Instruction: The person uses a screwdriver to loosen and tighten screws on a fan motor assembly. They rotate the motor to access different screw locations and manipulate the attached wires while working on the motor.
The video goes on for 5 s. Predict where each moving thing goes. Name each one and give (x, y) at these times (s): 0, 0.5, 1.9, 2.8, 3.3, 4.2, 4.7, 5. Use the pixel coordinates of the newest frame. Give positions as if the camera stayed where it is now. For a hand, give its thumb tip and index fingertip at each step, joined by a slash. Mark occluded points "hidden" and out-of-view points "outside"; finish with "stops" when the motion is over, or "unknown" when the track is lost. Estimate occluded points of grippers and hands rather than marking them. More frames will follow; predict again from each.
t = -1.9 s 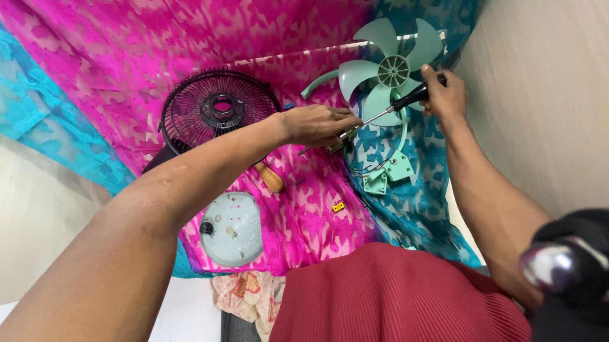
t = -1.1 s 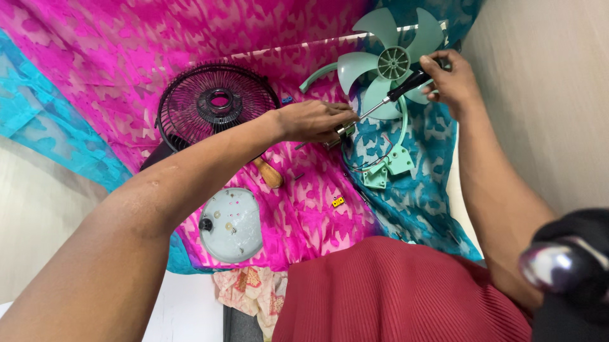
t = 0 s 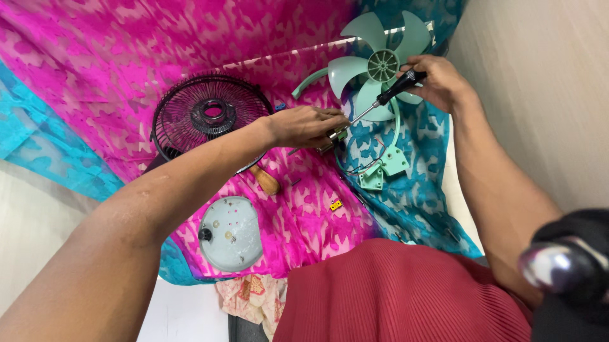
black-handled screwdriver: (383, 99) (381, 103) (380, 112) (376, 118) (376, 119) (376, 120) (373, 120) (368, 123)
left hand: (327, 142)/(349, 119) (324, 143)/(348, 117) (321, 149)/(313, 134) (322, 149)/(313, 128) (323, 147)/(314, 125) (329, 153)/(318, 127) (291, 137)/(287, 132) (269, 170)/(267, 166)
right hand: (414, 63)/(403, 56) (410, 68)/(405, 69) (406, 85)/(406, 88) (398, 90)/(396, 93) (400, 91)/(398, 94) (415, 91)/(402, 93) (406, 96)/(399, 94) (399, 99)/(394, 101)

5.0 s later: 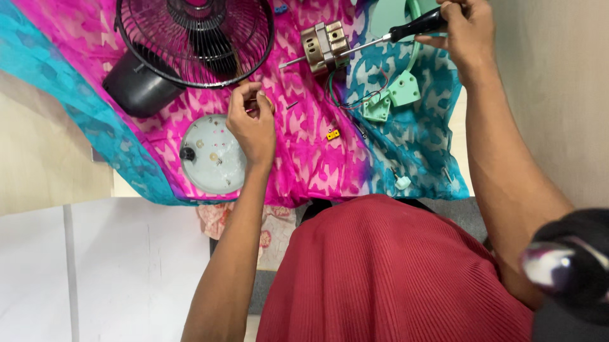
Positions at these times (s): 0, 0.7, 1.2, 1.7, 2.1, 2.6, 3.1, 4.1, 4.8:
black-handled screwdriver: (396, 34) (379, 42) (389, 41) (393, 41) (393, 42) (400, 42) (408, 45) (395, 45) (390, 48)
left hand: (261, 91)/(259, 85) (279, 127)/(277, 119) (323, 132)/(323, 126) (325, 134)/(332, 124) (331, 133)/(337, 125) (332, 130)/(330, 124) (295, 67)/(296, 65) (306, 62)/(303, 61) (306, 67)/(303, 68)
right hand: (447, 3)/(439, 4) (442, 17)/(432, 15) (441, 15)/(432, 13) (444, 18)/(436, 16) (445, 16)/(438, 19) (455, 13)/(446, 25) (462, 23)/(455, 22) (433, 30)/(440, 23) (429, 33)/(437, 24)

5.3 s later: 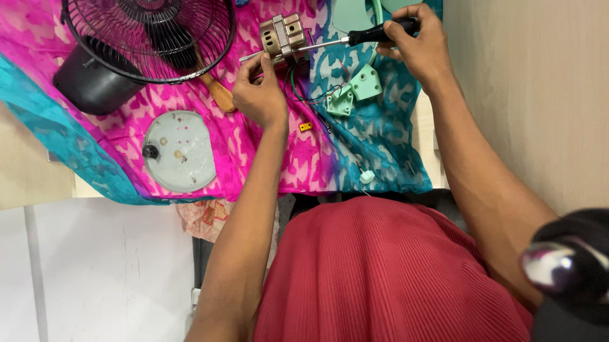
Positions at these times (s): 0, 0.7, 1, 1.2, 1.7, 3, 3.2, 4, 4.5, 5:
black-handled screwdriver: (353, 39) (348, 39) (350, 37) (352, 34) (355, 31) (355, 33) (356, 32) (352, 22) (353, 17) (361, 22)
left hand: (265, 55)/(261, 54) (268, 58)/(266, 58) (271, 52)/(271, 53) (274, 51)/(275, 51) (284, 53)/(273, 48) (294, 49)/(276, 51) (294, 50)/(278, 53) (290, 51)/(275, 51) (291, 50)/(278, 51) (297, 49)/(284, 51)
right hand: (392, 25)/(398, 16) (384, 27)/(391, 17) (387, 26)/(392, 17) (390, 22)/(395, 14) (395, 16)/(397, 12) (401, 20)/(392, 16) (403, 16)/(395, 10) outside outside outside

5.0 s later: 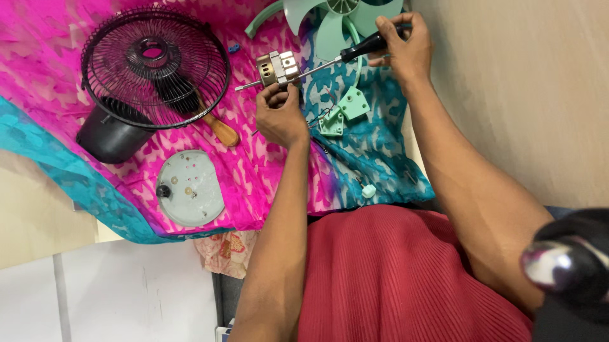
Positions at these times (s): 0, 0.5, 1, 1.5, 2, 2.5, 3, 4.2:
black-handled screwdriver: (346, 56) (348, 55) (353, 59) (355, 63) stops
right hand: (385, 24)/(389, 25) (390, 18)/(388, 22) (397, 21)/(393, 34) (394, 37)/(392, 34) (399, 46)/(396, 47) (401, 35)/(389, 45) (402, 44)/(395, 53) (403, 46)/(397, 32)

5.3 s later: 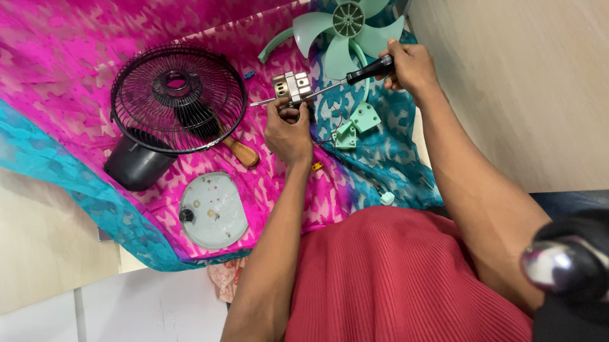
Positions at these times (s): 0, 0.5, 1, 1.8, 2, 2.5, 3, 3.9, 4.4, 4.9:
left hand: (302, 105)/(287, 103) (288, 98)/(285, 105) (288, 106)/(284, 108) (288, 103)/(285, 109) (286, 97)/(285, 109) (286, 101)/(283, 111) (287, 100)/(283, 109) (288, 97)/(289, 112) (287, 101)/(291, 110) (283, 98)/(288, 113)
right hand: (392, 39)/(381, 58) (397, 43)/(384, 60) (393, 45)/(382, 61) (392, 46)/(381, 61) (391, 46)/(380, 61) (391, 45)/(380, 60) (391, 43)/(380, 60) (401, 47)/(389, 48) (397, 48)/(385, 75) (398, 50)/(381, 71)

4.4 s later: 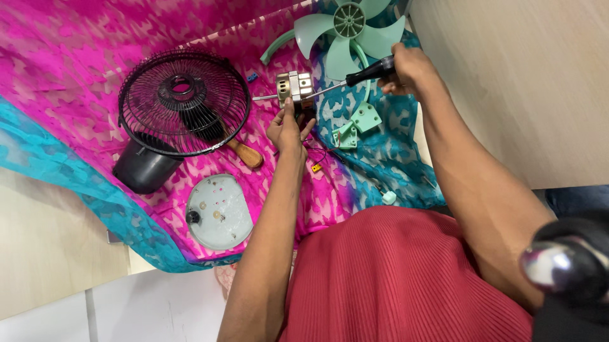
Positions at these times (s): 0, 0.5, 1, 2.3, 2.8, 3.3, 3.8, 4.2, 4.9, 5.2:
right hand: (397, 43)/(386, 71) (399, 45)/(382, 66) (399, 44)/(382, 69) (402, 35)/(381, 68) stops

